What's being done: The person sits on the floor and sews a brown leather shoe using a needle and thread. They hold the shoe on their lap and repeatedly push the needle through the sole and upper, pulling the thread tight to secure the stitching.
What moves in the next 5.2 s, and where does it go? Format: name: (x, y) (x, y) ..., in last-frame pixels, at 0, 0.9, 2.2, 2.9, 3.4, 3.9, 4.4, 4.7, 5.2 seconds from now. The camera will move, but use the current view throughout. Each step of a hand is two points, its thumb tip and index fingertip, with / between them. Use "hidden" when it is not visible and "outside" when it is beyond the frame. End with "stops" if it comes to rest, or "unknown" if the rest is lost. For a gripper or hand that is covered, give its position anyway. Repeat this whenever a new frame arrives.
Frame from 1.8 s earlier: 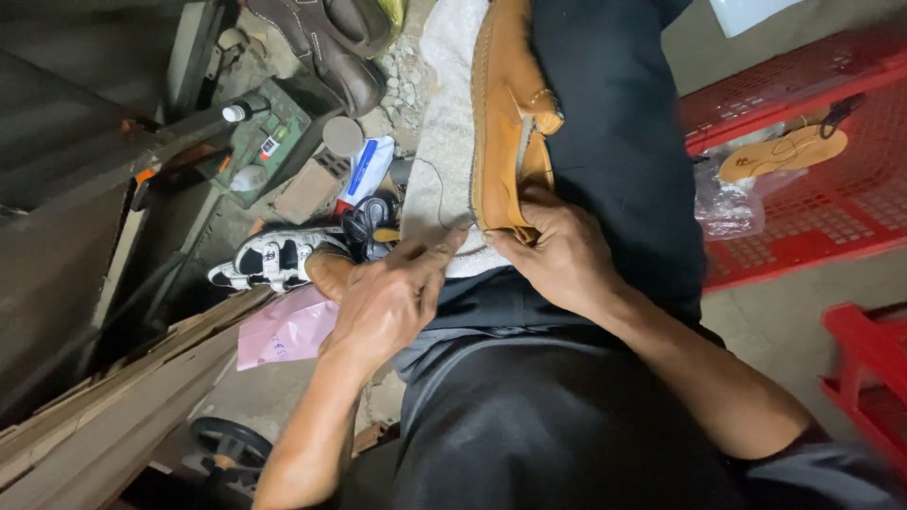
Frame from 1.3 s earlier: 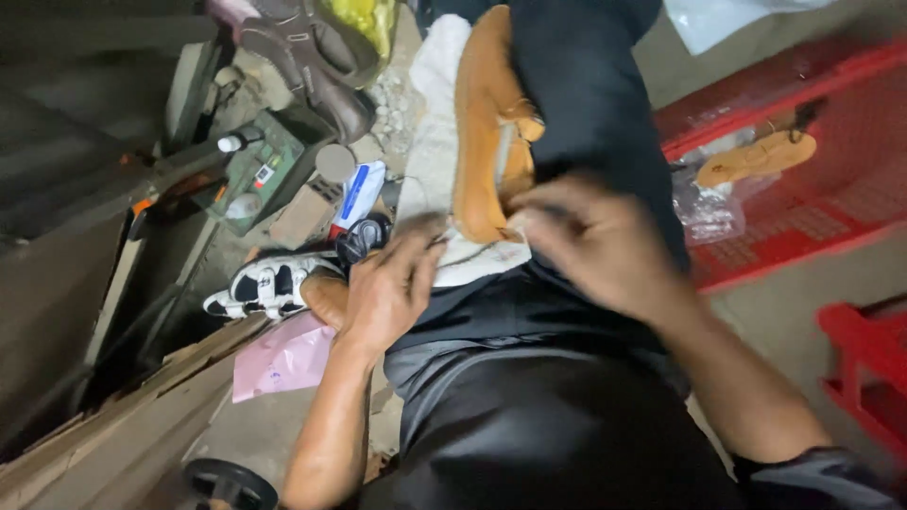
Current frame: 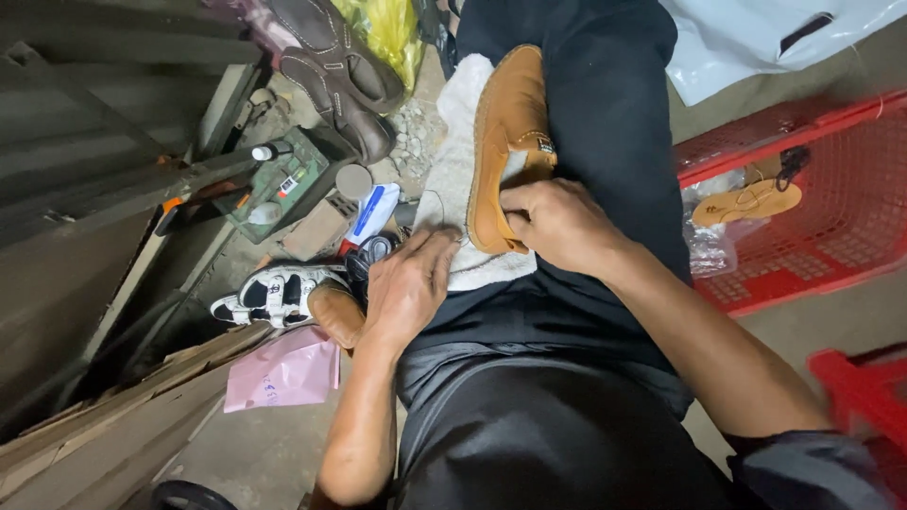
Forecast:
sewing awl needle: (456, 238) (461, 247) (469, 286) (400, 287) (474, 232) (403, 278) (443, 260) (465, 250) (479, 268)
dark sewing thread: (437, 205) (440, 215) (448, 228) (442, 229) (466, 206) (579, 211) (447, 240) (470, 233) (456, 229)
left hand: (458, 243)/(463, 244) (479, 250)/(456, 248) (479, 281)/(483, 288) (410, 281)/(407, 308) (473, 215)/(463, 213) (395, 288)/(398, 290) (240, 299)/(231, 299) (474, 243)/(467, 208) (472, 282)/(498, 254)
right hand: (513, 217)/(497, 210) (517, 220)/(515, 229) (497, 257)/(524, 178) (572, 230)/(593, 217) (713, 157)/(734, 182) (602, 206)/(589, 190) (569, 236)/(591, 235) (586, 221)/(612, 234) (764, 128)/(737, 173)

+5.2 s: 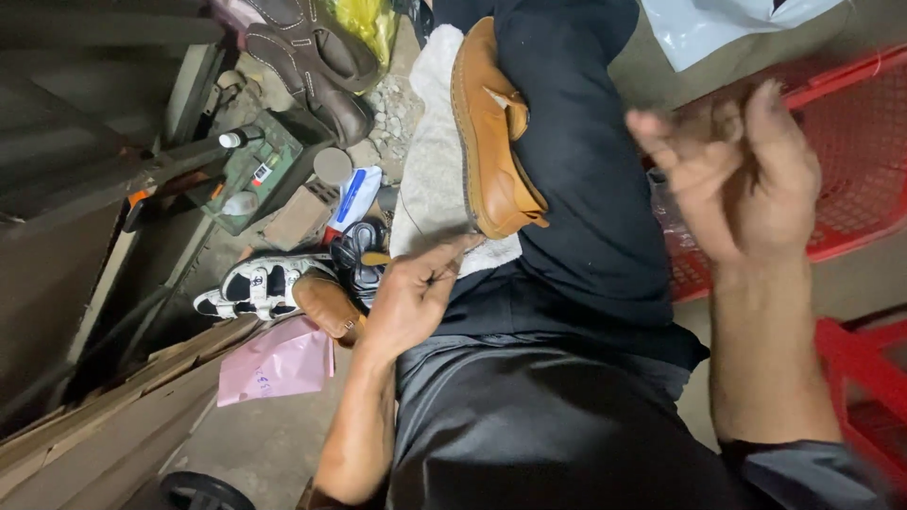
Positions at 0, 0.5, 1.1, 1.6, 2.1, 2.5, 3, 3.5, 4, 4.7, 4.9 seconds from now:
sewing awl needle: (456, 255) (473, 249) (421, 254) (436, 248) (442, 234) (450, 228) (457, 215) (430, 225) stops
dark sewing thread: (414, 220) (418, 218) (431, 206) (431, 206) (431, 206) (431, 206) (431, 206) (549, 193) (431, 189) (413, 195) (411, 198)
left hand: (450, 270)/(476, 239) (459, 275)/(491, 234) (414, 261)/(414, 226) (437, 271)/(449, 244) (435, 266)/(448, 241) (434, 258)/(460, 232) (453, 242)/(469, 220) (422, 239)/(427, 229) (434, 233)/(436, 234) (435, 225)/(434, 227) (433, 226)/(434, 226)
right hand: (744, 94)/(716, 145) (725, 76)/(730, 117) (504, 252)/(513, 203) (491, 227)/(487, 210) (486, 229)/(483, 208) (478, 232)/(475, 215) (481, 223)/(481, 214) (611, 166)/(606, 170) (527, 217)/(515, 223) (482, 198)/(473, 198) (488, 194)/(481, 200)

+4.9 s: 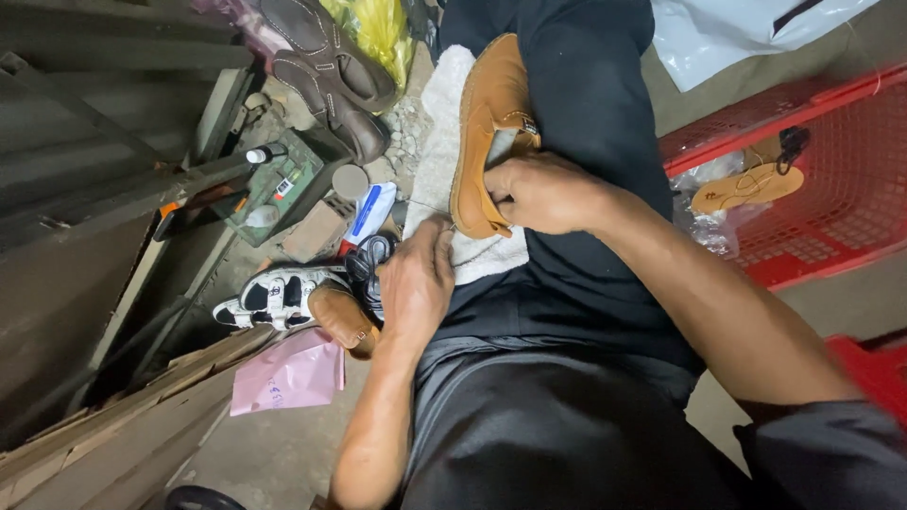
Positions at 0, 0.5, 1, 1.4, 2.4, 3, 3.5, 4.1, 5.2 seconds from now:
tan leather shoe: (493, 136) (487, 142) (511, 142) stops
sewing awl needle: (448, 231) (422, 251) (447, 246) (415, 256) (414, 289) (475, 235) hidden hidden (496, 251)
dark sewing thread: (428, 205) (430, 215) (453, 200) (447, 209) (445, 213) (451, 198) (448, 234) (462, 230) (430, 208)
left hand: (449, 232)/(449, 233) (449, 244)/(419, 269) (473, 257)/(429, 271) (436, 257)/(424, 259) (422, 275)/(405, 314) (469, 235)/(460, 223) (338, 307)/(353, 303) (437, 244)/(404, 195) (492, 253)/(500, 259)
right hand: (502, 203)/(495, 209) (491, 202)/(477, 208) (587, 110)/(600, 130) (544, 178)/(543, 126) (538, 236)/(553, 190) (670, 124)/(685, 135) (564, 191)/(562, 164) (605, 175)/(590, 186) (788, 142)/(790, 158)

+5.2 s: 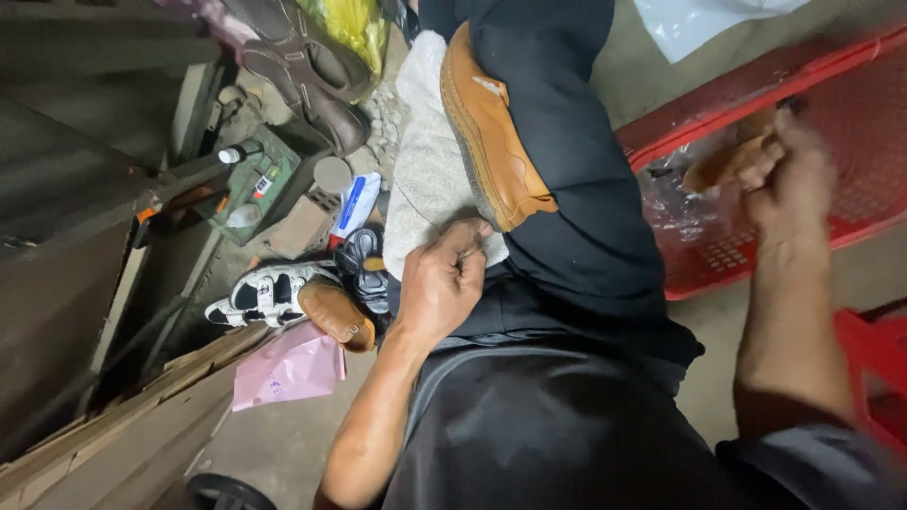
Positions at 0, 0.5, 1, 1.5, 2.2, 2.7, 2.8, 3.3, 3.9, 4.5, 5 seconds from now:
tan leather shoe: (490, 133) (479, 138) (391, 171) (418, 223) (528, 332) (488, 255) (477, 240) (438, 204) (461, 181) (453, 187) (455, 179)
sewing awl needle: (472, 248) (475, 238) hidden hidden (421, 497) (293, 391) (287, 345) hidden hidden hidden (346, 233)
dark sewing thread: (411, 201) (412, 213) (732, 471) hidden hidden (341, 371) (346, 318) (355, 281) (366, 239) (350, 234) (335, 230)
left hand: (468, 250)/(476, 256) (495, 228)/(454, 156) (363, 248)/(364, 217) (394, 291)/(369, 234) (444, 491)/(422, 470) (295, 385)/(294, 368) (298, 354)/(289, 332) (398, 272)/(383, 219) (358, 259)/(332, 211) (423, 257)/(400, 199) (366, 257)/(345, 211)
right hand: (782, 115)/(784, 132) (896, 153)/(880, 184) (827, 371)/(828, 373) (669, 434)/(700, 420) (502, 436)/(496, 402) (478, 346)/(468, 300) (467, 331)/(456, 286) (425, 272)/(416, 243) (442, 255)/(440, 216) (467, 272)/(470, 239) (438, 254)/(434, 219)

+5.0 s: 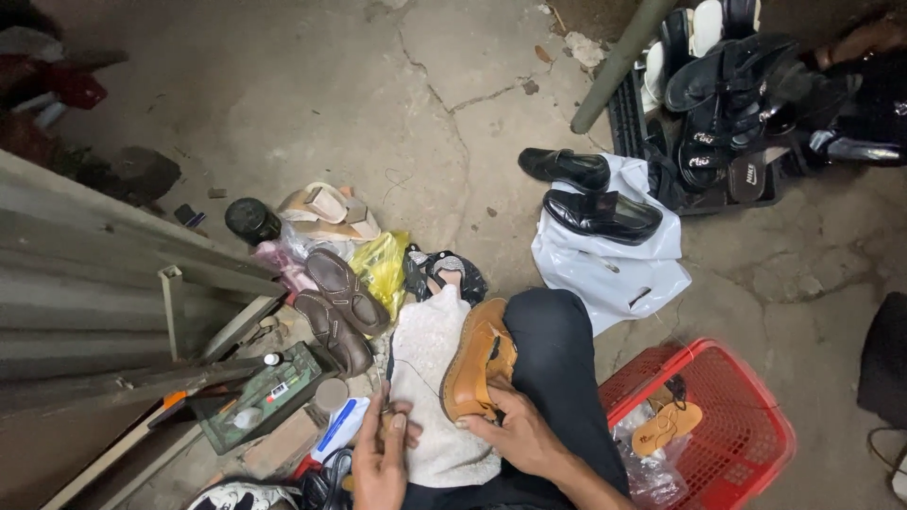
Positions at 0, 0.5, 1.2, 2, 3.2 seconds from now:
sewing awl needle: (387, 397) (418, 396) (442, 415) (440, 409) (428, 405)
left hand: (401, 417)/(388, 381) (412, 436)/(414, 404) (427, 452)/(436, 427) (424, 436)/(442, 426) (420, 418)/(429, 416)
right hand: (461, 415)/(457, 391) (464, 412)/(461, 390) (475, 414)/(470, 395) (467, 413)/(469, 393) (501, 384)/(498, 376)

